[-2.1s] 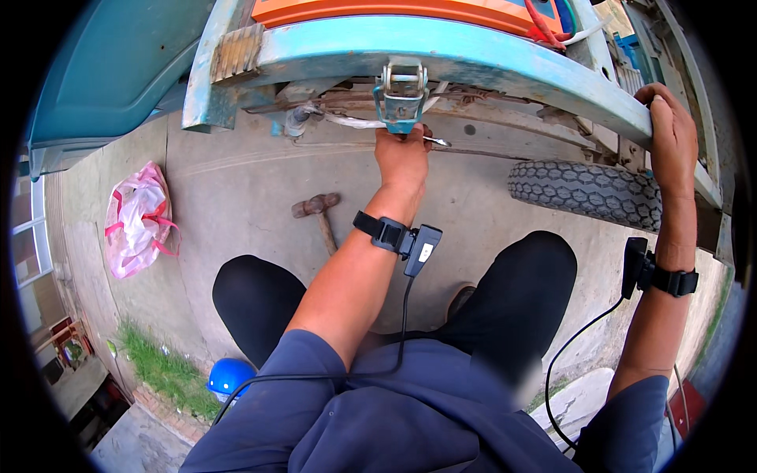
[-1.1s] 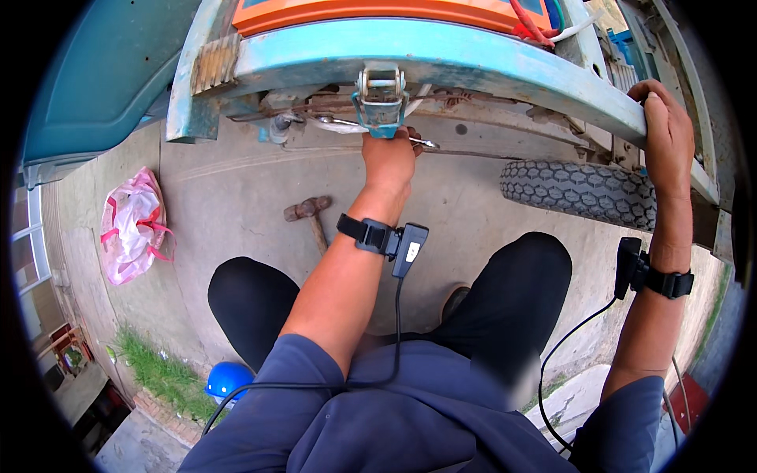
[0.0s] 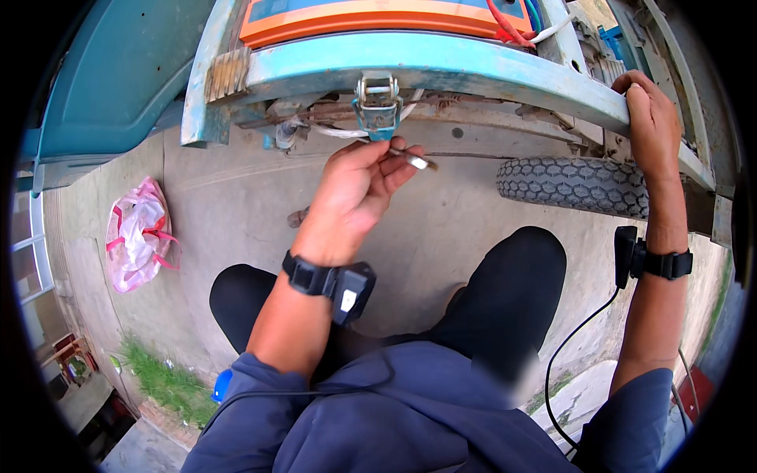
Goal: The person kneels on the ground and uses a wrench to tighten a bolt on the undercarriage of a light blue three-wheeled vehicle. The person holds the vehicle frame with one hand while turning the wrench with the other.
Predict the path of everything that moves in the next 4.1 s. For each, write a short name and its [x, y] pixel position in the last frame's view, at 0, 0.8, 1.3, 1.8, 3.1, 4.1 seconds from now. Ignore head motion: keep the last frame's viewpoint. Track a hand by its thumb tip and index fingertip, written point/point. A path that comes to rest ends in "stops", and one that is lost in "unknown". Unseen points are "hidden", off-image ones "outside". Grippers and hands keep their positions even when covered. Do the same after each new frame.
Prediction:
silver metal wrench: [376, 145] [343, 172] [367, 165] [372, 152] [379, 145] [374, 140]
left hand: [382, 139]/[390, 135] [349, 176]/[363, 182] [377, 165]/[385, 164] [390, 155]/[390, 152] [397, 145]/[397, 144] [391, 135]/[394, 138]
right hand: [635, 87]/[621, 88] [637, 86]/[624, 86] [636, 84]/[623, 84] [636, 83]/[623, 84] [639, 85]/[625, 84] [526, 198]/[521, 169]

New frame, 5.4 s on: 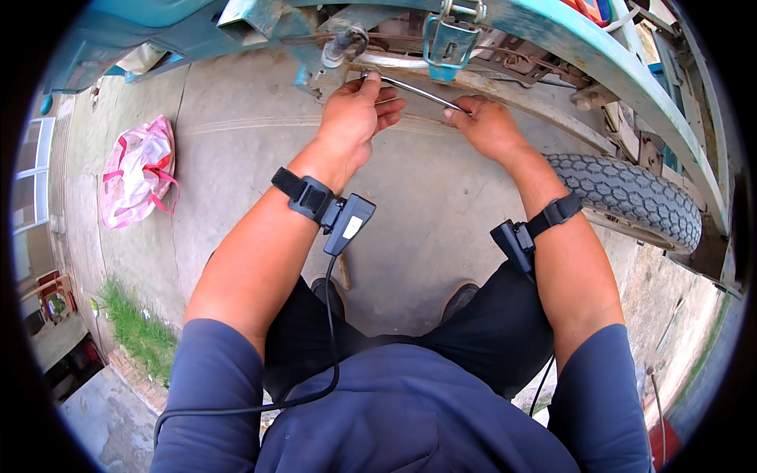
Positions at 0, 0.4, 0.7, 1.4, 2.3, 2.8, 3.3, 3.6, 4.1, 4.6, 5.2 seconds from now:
left hand: [375, 73]/[382, 83] [373, 73]/[380, 80] [372, 72]/[382, 80] [368, 69]/[390, 75] [360, 78]/[383, 82] [366, 77]/[377, 79] [369, 73]/[374, 78] [368, 72]/[375, 76] [369, 72]/[379, 76] [363, 69]/[379, 70] [360, 68]/[380, 70]
right hand: [446, 113]/[453, 109] [436, 114]/[444, 115] [439, 113]/[448, 113] [449, 111]/[465, 112] [452, 110]/[466, 110] [458, 121]/[460, 117] [446, 116]/[450, 117] [436, 111]/[441, 117] [436, 113]/[448, 119] [453, 111]/[476, 120] [453, 96]/[463, 93]

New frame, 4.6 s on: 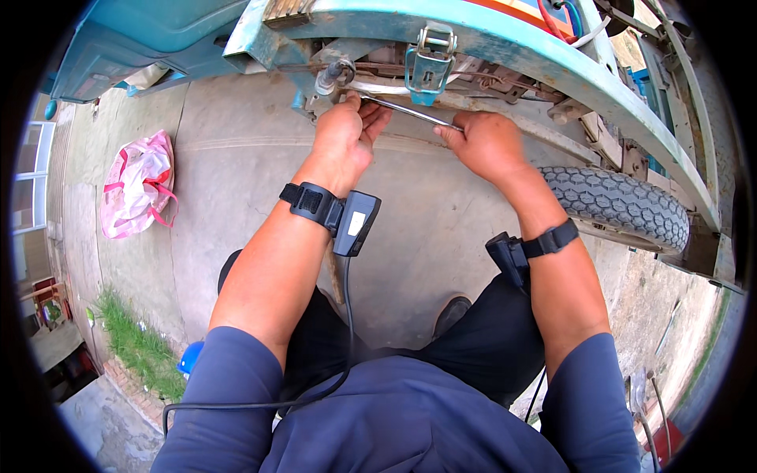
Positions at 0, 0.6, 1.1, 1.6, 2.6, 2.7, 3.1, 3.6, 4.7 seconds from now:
silver metal wrench: [410, 112] [408, 105] [402, 110] [406, 118] [386, 117] [383, 116] [372, 118] [365, 113] hidden
left hand: [354, 92]/[370, 93] [351, 91]/[370, 92] [345, 100]/[364, 98] [358, 99]/[369, 101] [356, 95]/[360, 101] stops
right hand: [439, 130]/[461, 138] [436, 117]/[446, 113] [427, 122]/[437, 122] [441, 138]/[441, 133] [405, 129]/[410, 135] [402, 129]/[406, 135] [384, 127]/[386, 132] [368, 123]/[369, 124] [353, 128]/[350, 126]

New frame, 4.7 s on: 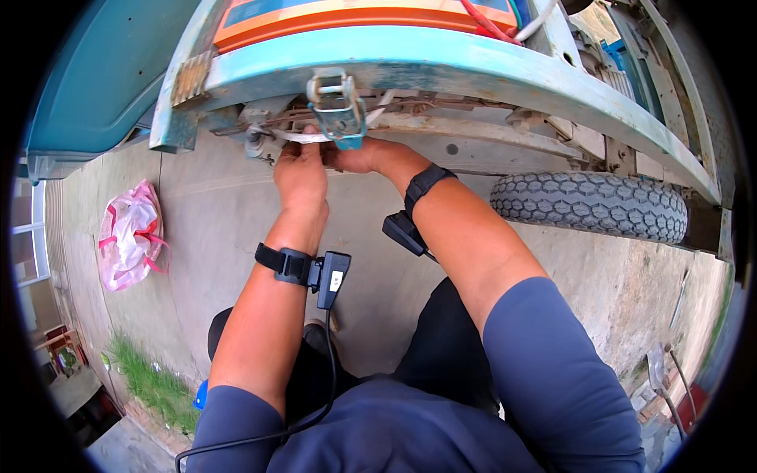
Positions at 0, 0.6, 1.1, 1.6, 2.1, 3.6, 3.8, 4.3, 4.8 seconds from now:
silver metal wrench: hidden hidden hidden [318, 156] [320, 154] [341, 150] stops
left hand: [308, 134]/[310, 133] [300, 143]/[303, 143] [295, 157]/[292, 148] [299, 152]/[291, 141] [292, 144]/[299, 145] [297, 130]/[314, 137] [301, 131]/[316, 137] [300, 145]/[315, 142] [297, 135]/[310, 139]
right hand: [316, 161]/[314, 157] [320, 166]/[324, 164] [322, 157]/[325, 168] [334, 158]/[340, 166] [343, 159]/[357, 175] [365, 169]/[382, 175] [367, 170]/[384, 174] [370, 173]/[389, 177] [373, 175]/[387, 166]

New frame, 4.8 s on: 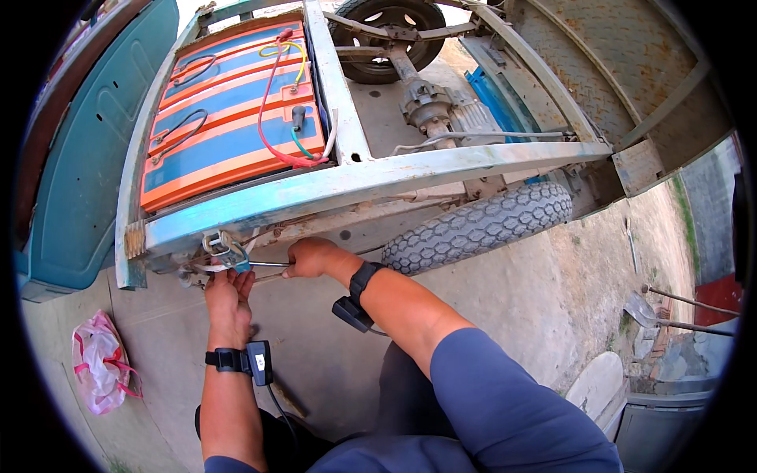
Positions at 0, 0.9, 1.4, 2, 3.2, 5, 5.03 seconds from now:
silver metal wrench: [257, 264] [267, 262] [272, 259] [272, 257] [272, 258] stops
left hand: [218, 258]/[230, 259] [220, 254]/[236, 259] [223, 253]/[239, 256] [223, 251]/[241, 253] [247, 249]/[260, 254] [279, 249]/[288, 247] [277, 250]/[286, 247]
right hand: [287, 277]/[297, 266] [299, 273]/[305, 264] [310, 269]/[308, 263] [323, 265]/[313, 260] [316, 266]/[319, 259] [423, 112]/[426, 126] [423, 113]/[425, 126]

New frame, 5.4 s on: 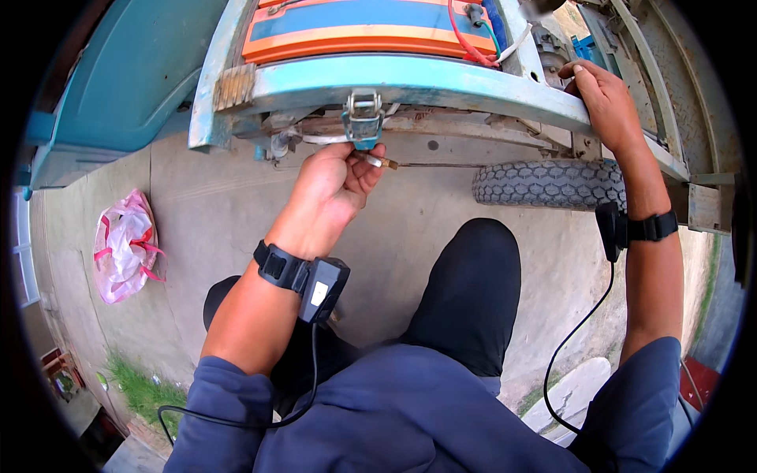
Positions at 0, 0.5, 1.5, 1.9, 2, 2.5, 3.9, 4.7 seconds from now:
silver metal wrench: [348, 150] [359, 153] [361, 156] [362, 153] [350, 148] [366, 163] [365, 157] [368, 151]
left hand: [345, 142]/[366, 138] [361, 144]/[376, 150] [381, 152]/[382, 154] [379, 147]/[387, 149] [361, 146]/[376, 147] [393, 162]/[394, 163] [387, 152]/[387, 155] [386, 144]/[393, 146]

